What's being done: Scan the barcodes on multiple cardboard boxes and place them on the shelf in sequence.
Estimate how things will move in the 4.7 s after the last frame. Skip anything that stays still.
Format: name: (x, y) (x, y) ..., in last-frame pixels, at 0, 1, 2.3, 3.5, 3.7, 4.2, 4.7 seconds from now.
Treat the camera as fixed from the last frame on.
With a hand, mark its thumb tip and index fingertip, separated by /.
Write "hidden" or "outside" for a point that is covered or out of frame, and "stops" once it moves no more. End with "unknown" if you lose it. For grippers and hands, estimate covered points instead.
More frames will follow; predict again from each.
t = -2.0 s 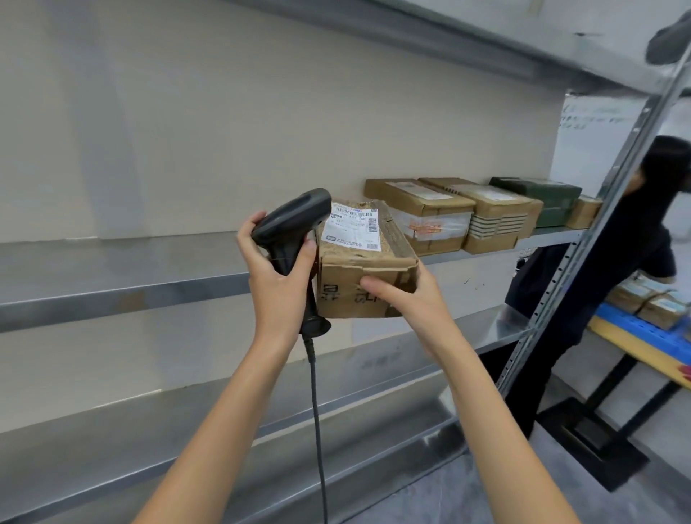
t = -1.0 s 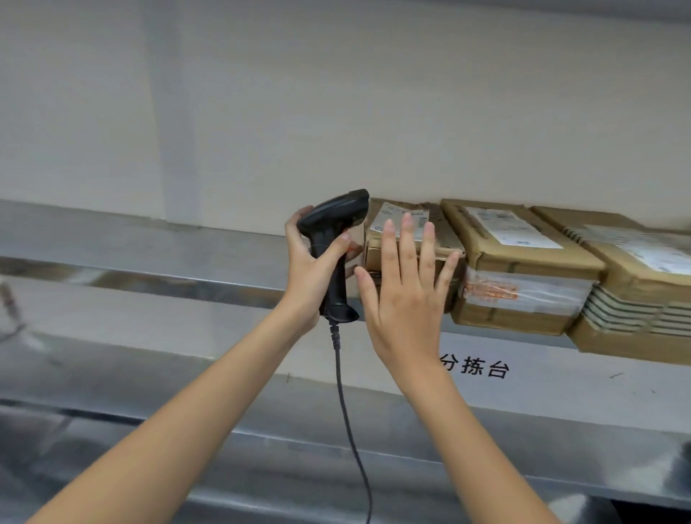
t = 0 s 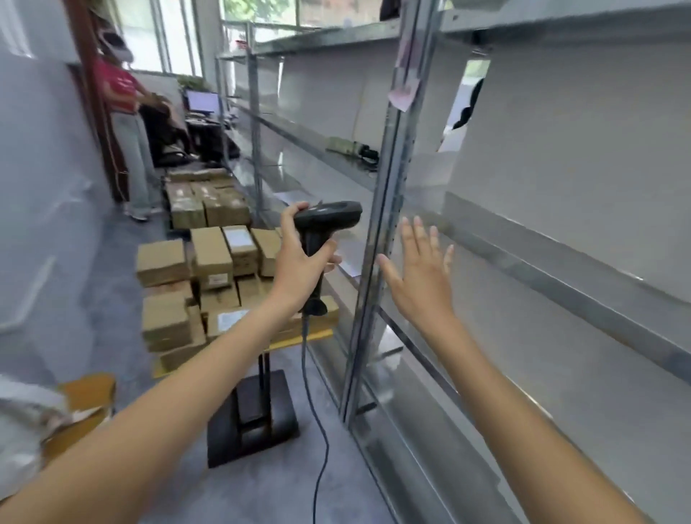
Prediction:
black handheld barcode scanner: (320, 233) (112, 287) (101, 309) (119, 276) (106, 276) (116, 270) (117, 250)
small tape-wrapped cardboard box: (165, 320) (165, 320) (158, 306) (162, 266) (158, 267) (156, 260) (178, 237)
left hand: (333, 240)/(311, 208) (123, 289)/(96, 270) (113, 306)/(87, 299) (131, 272)/(107, 265) (119, 273)/(95, 270) (127, 265)/(105, 260) (131, 255)/(107, 234)
right hand: (382, 252)/(407, 215) (184, 298)/(196, 274) (134, 315)/(167, 294) (141, 283)/(185, 257) (157, 270)/(188, 256) (149, 269)/(183, 247) (170, 254)/(201, 226)

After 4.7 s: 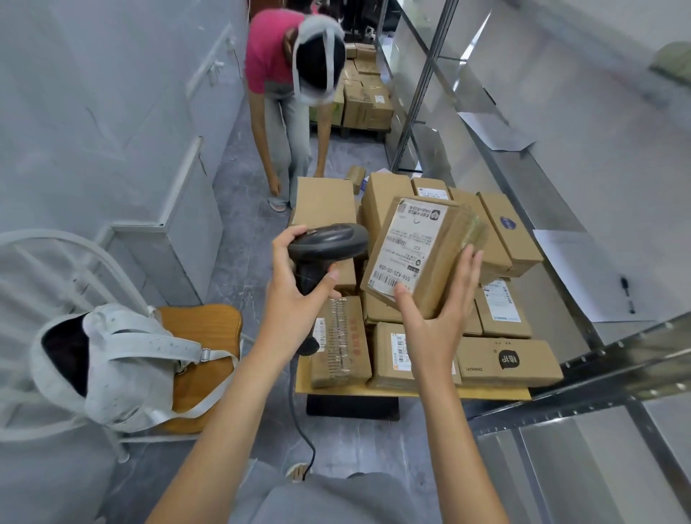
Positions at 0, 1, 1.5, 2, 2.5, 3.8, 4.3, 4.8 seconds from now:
black handheld barcode scanner: (318, 259) (338, 266) (335, 257) (469, 249) outside hidden hidden hidden
small tape-wrapped cardboard box: (423, 257) (449, 262) (449, 269) (572, 314) outside hidden hidden hidden
left hand: (337, 272)/(309, 225) (352, 278)/(330, 228) (349, 272)/(328, 224) (478, 260)/(476, 215) outside unknown
right hand: (397, 284)/(469, 244) (416, 288)/(486, 252) (415, 295)/(486, 260) (539, 335)/(635, 328) outside unknown

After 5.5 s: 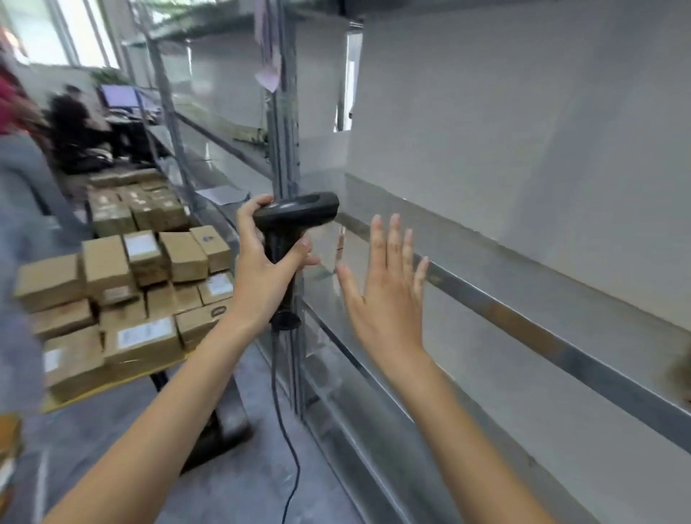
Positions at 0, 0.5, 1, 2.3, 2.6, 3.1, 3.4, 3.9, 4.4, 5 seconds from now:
black handheld barcode scanner: (287, 231) outside outside outside outside outside outside outside outside outside
cardboard box with handwriting on its label: (50, 282) (50, 282) (50, 282) (50, 282) (50, 282) (43, 278) (45, 280) (14, 278) (6, 284) (7, 273)
left hand: (306, 240)/(275, 199) outside outside outside outside outside outside outside outside outside
right hand: (342, 259)/(381, 211) (89, 283)/(124, 237) (78, 287)/(108, 249) (5, 278)/(28, 255) (1, 291)/(35, 268) outside/(49, 265) (1, 290)/(52, 269) outside/(38, 266) outside/(12, 275) outside/(30, 251)

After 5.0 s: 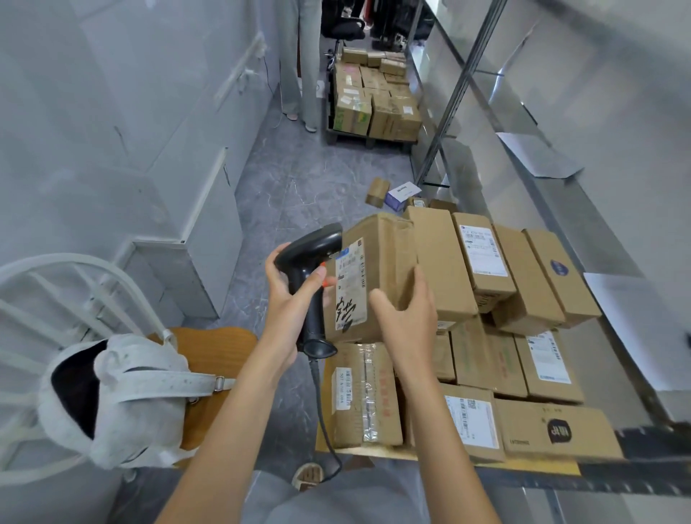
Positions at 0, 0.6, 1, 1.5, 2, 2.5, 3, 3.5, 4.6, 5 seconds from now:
black handheld barcode scanner: (307, 266) (309, 269) (335, 252) (356, 262) (352, 261) (353, 261) (379, 271) (523, 346) hidden hidden
cardboard box with handwriting on its label: (373, 278) (383, 261) (426, 253) (434, 257) (431, 255) (430, 254) (454, 279) (618, 391) hidden hidden
left hand: (324, 271)/(298, 246) (328, 270)/(299, 244) (350, 269)/(321, 224) (368, 283)/(345, 234) (366, 280)/(340, 229) (366, 279)/(338, 232) (392, 288)/(371, 241) (524, 367)/(526, 319) unknown
right hand: (370, 288)/(416, 260) (383, 291)/(429, 244) (405, 289)/(463, 247) (411, 295)/(468, 254) (411, 293)/(464, 251) (408, 292)/(461, 250) (442, 315)/(506, 278) (661, 475)/outside unknown

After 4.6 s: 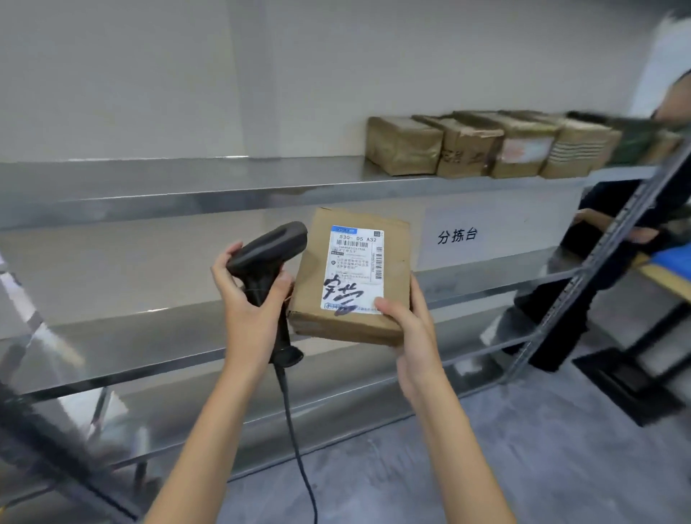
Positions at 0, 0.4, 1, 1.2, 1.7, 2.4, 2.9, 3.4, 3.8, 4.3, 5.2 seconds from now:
black handheld barcode scanner: (265, 267) (285, 179) (298, 138) (308, 131) (304, 131) (246, 160) outside hidden hidden hidden hidden
cardboard box with handwriting on its label: (352, 277) (367, 206) (366, 169) (363, 156) (363, 156) (363, 156) hidden hidden hidden hidden hidden
left hand: (285, 272)/(243, 242) (303, 188)/(265, 158) (313, 145)/(283, 119) (322, 136)/(292, 111) (318, 137)/(289, 111) (267, 163)/(219, 135) outside unknown
right hand: (370, 305)/(392, 266) (389, 211)/(393, 189) (371, 156)/(404, 140) (359, 150)/(386, 119) (344, 158)/(366, 128) (286, 158)/(295, 112) (38, 317)/(4, 219) unknown

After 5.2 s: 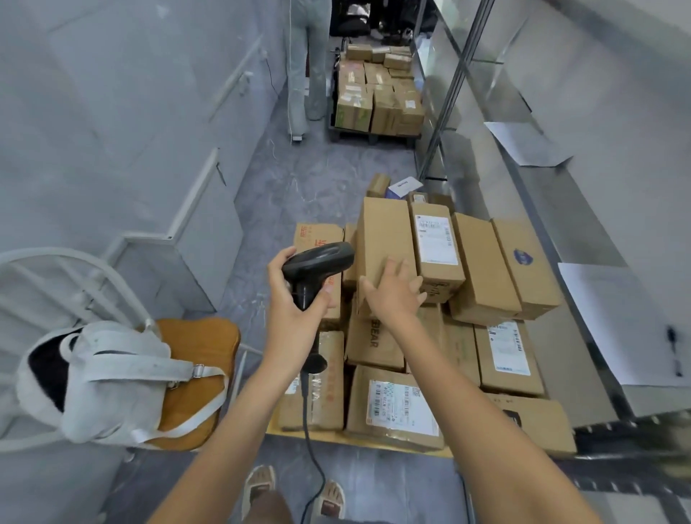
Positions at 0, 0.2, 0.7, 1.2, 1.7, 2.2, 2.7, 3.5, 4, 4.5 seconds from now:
black handheld barcode scanner: (312, 276) (315, 280) (297, 288) (308, 299) (345, 298) (329, 292) (322, 297) (321, 264) (331, 266) (337, 268)
long cardboard box with white label: (387, 251) (385, 251) (373, 253) (379, 299) (404, 287) (408, 289) (398, 291) (420, 284) stops
left hand: (330, 287)/(298, 248) (335, 289)/(303, 253) (313, 298)/(282, 265) (326, 301)/(298, 280) (363, 304)/(333, 276) (347, 301)/(316, 272) (341, 304)/(309, 276) (337, 281)/(303, 236) (345, 286)/(311, 237) (351, 285)/(318, 238)
right hand: (363, 276)/(392, 258) (356, 274)/(393, 255) (353, 280)/(383, 257) (369, 346)/(409, 311) (351, 330)/(439, 296) (392, 345)/(433, 295) (374, 344)/(429, 291) (388, 347)/(445, 301) (390, 348)/(449, 303) (393, 349)/(448, 304)

